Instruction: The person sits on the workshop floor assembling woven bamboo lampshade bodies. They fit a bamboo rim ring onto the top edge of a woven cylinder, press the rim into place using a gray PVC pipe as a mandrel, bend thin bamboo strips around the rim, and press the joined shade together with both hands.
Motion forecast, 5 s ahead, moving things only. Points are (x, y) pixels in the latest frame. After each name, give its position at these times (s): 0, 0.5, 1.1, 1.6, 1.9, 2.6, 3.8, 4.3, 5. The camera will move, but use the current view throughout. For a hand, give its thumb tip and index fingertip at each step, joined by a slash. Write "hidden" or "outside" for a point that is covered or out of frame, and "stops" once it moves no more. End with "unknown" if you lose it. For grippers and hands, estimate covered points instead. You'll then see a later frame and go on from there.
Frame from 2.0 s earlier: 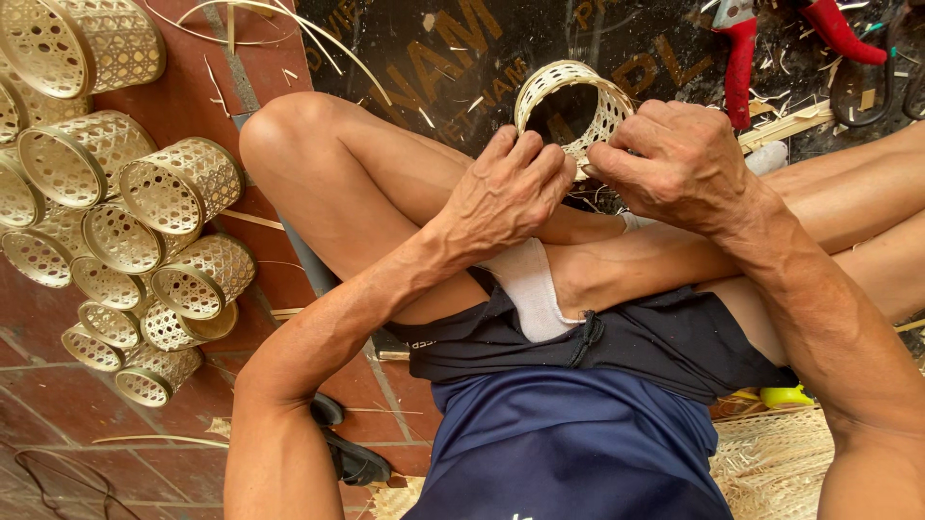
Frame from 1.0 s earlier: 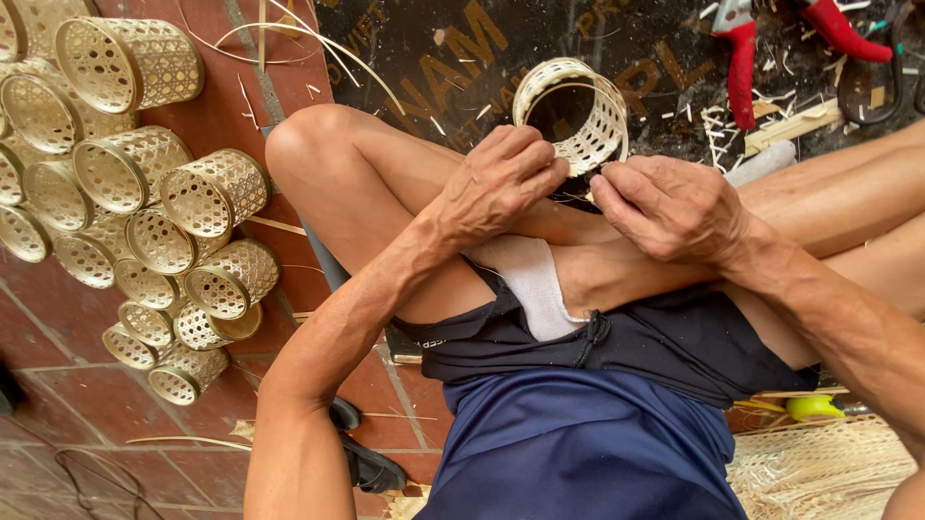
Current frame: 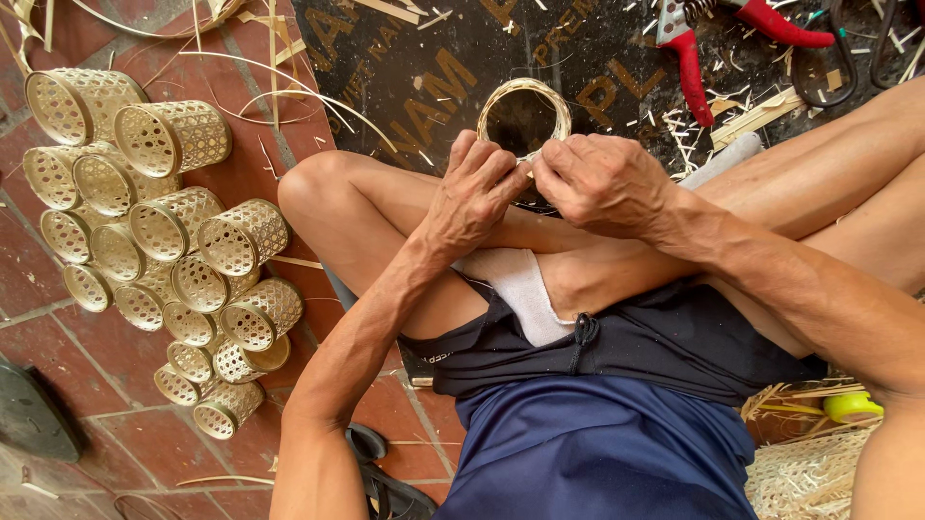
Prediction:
woven bamboo cylinder shade: (525, 124) (522, 118) (528, 107) (529, 111) (526, 104) (517, 117) (552, 365) (568, 382) (562, 389)
left hand: (514, 187)/(527, 168) (516, 180)/(525, 159) (521, 178)/(527, 145) (518, 175)/(524, 149) (521, 164)/(520, 143) (521, 167)/(516, 151) (541, 435)/(542, 405) (540, 465)/(549, 427) (538, 459)/(545, 433)
right hand: (551, 174)/(545, 153) (564, 152)/(568, 148) (571, 156)/(561, 144) (574, 159)/(564, 151) (576, 147)/(561, 137) (549, 152)/(546, 139) (607, 418)/(585, 395) (619, 444)/(613, 430) (606, 458)/(606, 441)

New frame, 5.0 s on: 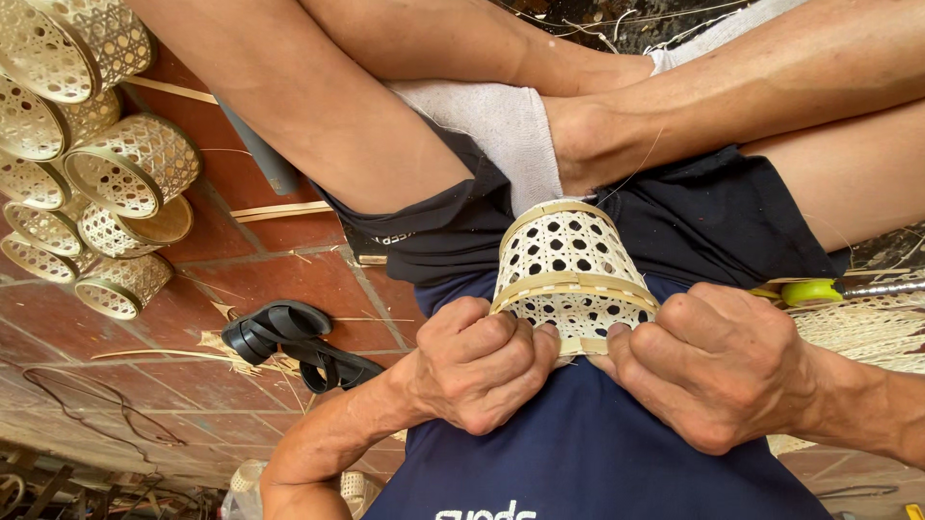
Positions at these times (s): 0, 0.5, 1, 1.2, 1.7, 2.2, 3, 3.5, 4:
woven bamboo cylinder shade: (572, 274) (558, 259) (565, 254) (558, 240) (563, 245) (558, 273) (599, 190) (575, 54) outside
left hand: (534, 353)/(551, 327) (556, 339)/(574, 302) (567, 332)/(573, 306) (566, 312)/(562, 280) (576, 315)/(562, 282) (567, 346)/(564, 328) (549, 283)/(581, 225) (606, 155)/(514, 20) outside
right hand: (616, 353)/(623, 336) (620, 337)/(604, 308) (622, 316)/(603, 288) (631, 285)/(603, 263) (619, 273)/(606, 262) (621, 334)/(608, 307) (613, 278)/(617, 250) (653, 4)/outside outside

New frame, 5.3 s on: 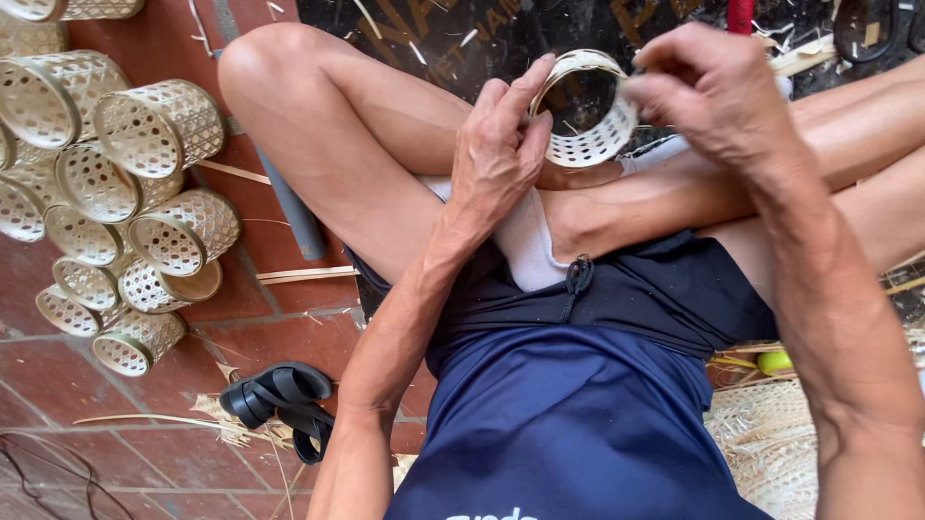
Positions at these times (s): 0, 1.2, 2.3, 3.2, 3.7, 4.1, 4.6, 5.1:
woven bamboo cylinder shade: (582, 110) (589, 101) (584, 80) (601, 137) (591, 87) (616, 137) stops
left hand: (548, 117)/(544, 67) (549, 122)/(537, 64) (551, 107)/(532, 52) (600, 70)/(601, 64) (568, 78)/(573, 27) (591, 188)/(611, 69) (588, 189)/(606, 87) (582, 188)/(601, 87)
right hand: (630, 83)/(636, 66) (628, 97)/(641, 82) (608, 100)/(633, 69) (619, 113)/(634, 92) (620, 68)/(635, 57) (588, 132)/(592, 121) (590, 133)/(587, 119) (582, 133)/(592, 123)

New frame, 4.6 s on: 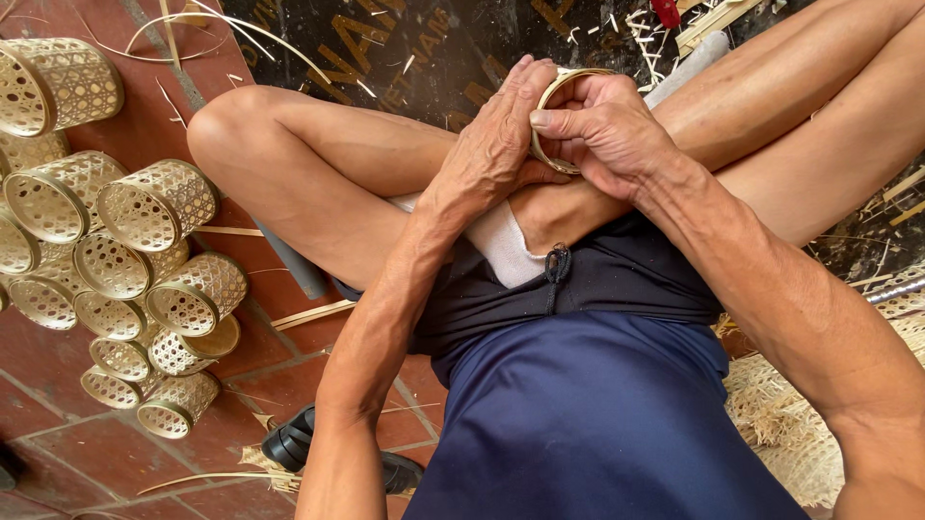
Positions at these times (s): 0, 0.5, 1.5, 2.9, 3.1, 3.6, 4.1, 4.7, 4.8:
woven bamboo cylinder shade: (572, 120) (568, 121) (571, 122) (559, 86) (561, 118) (609, 131) stops
thin bamboo rim ring: hidden hidden hidden hidden (584, 52) (611, 87) stops
left hand: (558, 170)/(548, 69) (552, 171)/(542, 70) (560, 176)/(546, 60) (561, 151)/(514, 50) (569, 161)/(508, 75) (559, 166)/(575, 115) (568, 176)/(578, 119) stops
right hand: (541, 115)/(536, 103) (534, 117)/(542, 105) (534, 119)/(539, 109) (536, 165)/(544, 145) (603, 202)/(625, 177) (546, 209)/(555, 188) (534, 211)/(546, 205) (533, 203)/(540, 187) (532, 205)/(544, 187)

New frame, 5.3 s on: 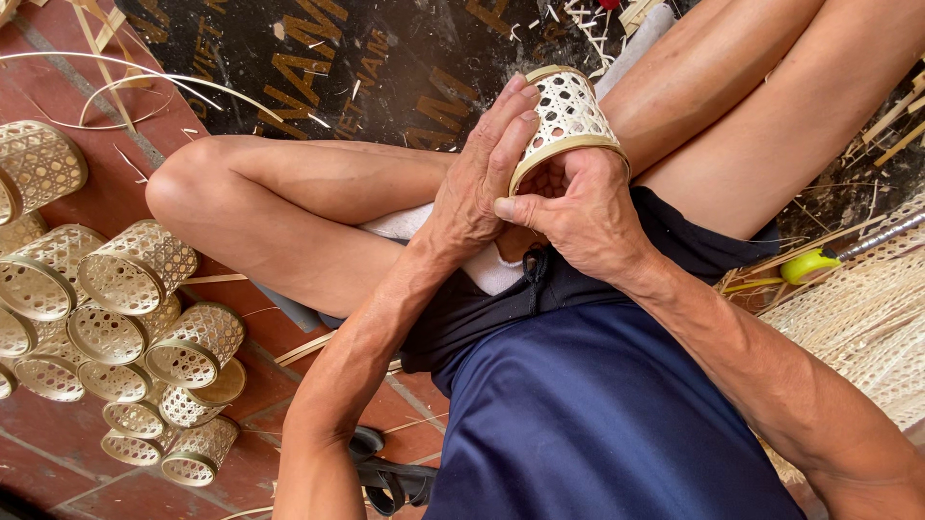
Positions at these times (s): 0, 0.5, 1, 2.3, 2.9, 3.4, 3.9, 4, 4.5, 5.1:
woven bamboo cylinder shade: (567, 124) (560, 116) (499, 42) (470, 139) (456, 162) (473, 184) (501, 229) (497, 204) (455, 106) (405, 13)
thin bamboo rim ring: (555, 78) hidden hidden (454, 35) stops
left hand: (536, 169)/(532, 116) (531, 160)/(519, 106) (516, 101)/(439, 12) (442, 158)/(437, 134) (450, 246)/(474, 220) (462, 235)/(422, 169) (508, 313)/(459, 161) (485, 296)/(434, 146) (392, 128)/(392, 101) (368, 41)/(325, 3)
right hand: (502, 204)/(507, 182) (497, 192)/(507, 164) (534, 5)/outside (511, 163)/(526, 135) (521, 206)/(526, 191) (515, 158)/(519, 135) (525, 172)/(523, 156) (539, 155)/(542, 140) (463, 72)/(454, 35) (505, 7)/outside

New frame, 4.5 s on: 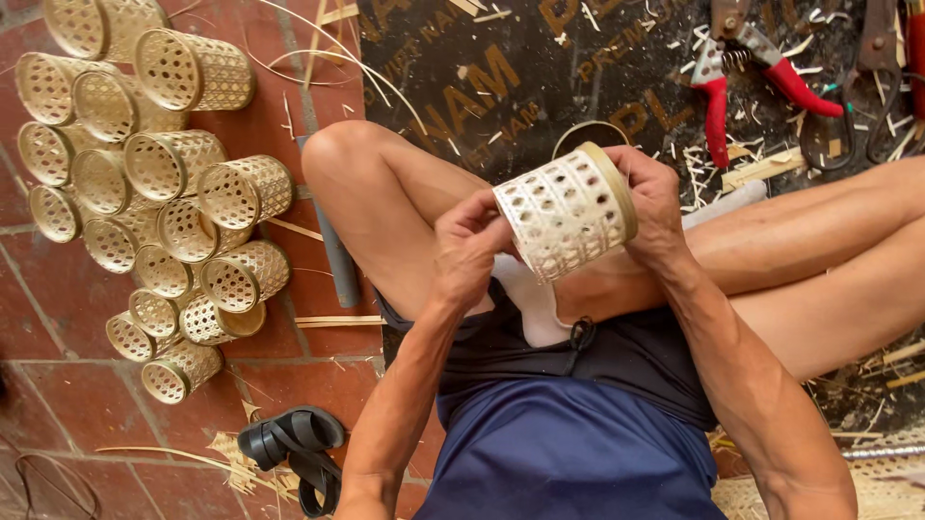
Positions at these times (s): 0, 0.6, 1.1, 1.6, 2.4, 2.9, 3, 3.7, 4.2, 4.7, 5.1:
woven bamboo cylinder shade: (565, 212) (561, 132) (565, 139) (560, 154) (577, 127) (575, 125) (575, 125) (575, 125) (580, 146) stops
thin bamboo rim ring: (591, 152) (591, 152) (591, 152) (591, 152) (660, 116) (588, 136) (579, 138) (578, 148) (580, 161) (578, 155) (582, 149)
left hand: (507, 205)/(514, 184) (522, 137)/(506, 100) (551, 184)/(559, 173) (542, 158)/(541, 152) (568, 175)/(569, 151) (550, 149)/(547, 123) (551, 145)/(541, 118) (503, 130)/(534, 126) (546, 158)/(535, 127) (549, 132)/(546, 120) (562, 120)/(569, 96)
right hand: (580, 189)/(586, 160) (631, 156)/(641, 135) (592, 168)/(602, 163) (653, 134)/(659, 108) (652, 148)/(658, 153) (626, 108)/(622, 86) (615, 103)/(617, 85) (618, 106)/(619, 100) (628, 133)/(627, 127) (617, 123)/(620, 117) (612, 111)/(620, 105)

